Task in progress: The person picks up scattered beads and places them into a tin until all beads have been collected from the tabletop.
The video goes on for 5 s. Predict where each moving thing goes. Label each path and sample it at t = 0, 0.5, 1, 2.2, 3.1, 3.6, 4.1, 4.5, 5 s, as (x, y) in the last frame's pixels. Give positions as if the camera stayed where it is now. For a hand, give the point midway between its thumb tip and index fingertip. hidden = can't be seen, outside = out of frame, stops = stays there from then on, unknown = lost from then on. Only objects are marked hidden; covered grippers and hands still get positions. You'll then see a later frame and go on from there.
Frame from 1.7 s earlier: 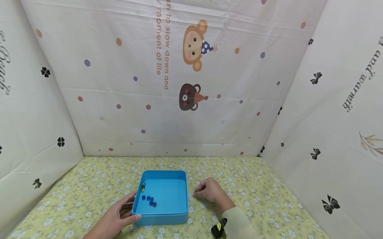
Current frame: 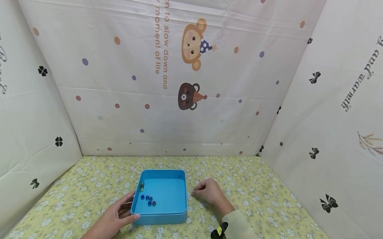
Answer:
small clear bead: (192, 194) (193, 190) (194, 189) (191, 183) (182, 180) (180, 178) (178, 178) (175, 178) (171, 180)
right hand: (194, 195) (194, 193) (194, 192) (191, 186) (183, 182) (181, 181) (179, 180) (176, 181) (171, 183)

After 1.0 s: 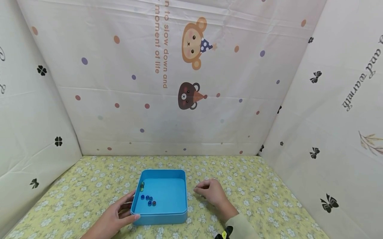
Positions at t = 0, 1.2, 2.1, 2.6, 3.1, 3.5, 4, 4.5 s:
small clear bead: (194, 189) (191, 183) (182, 180) (180, 178) (178, 178) (176, 178) (171, 180) (166, 181)
right hand: (195, 192) (191, 186) (183, 182) (181, 181) (179, 180) (176, 181) (171, 183) (166, 184)

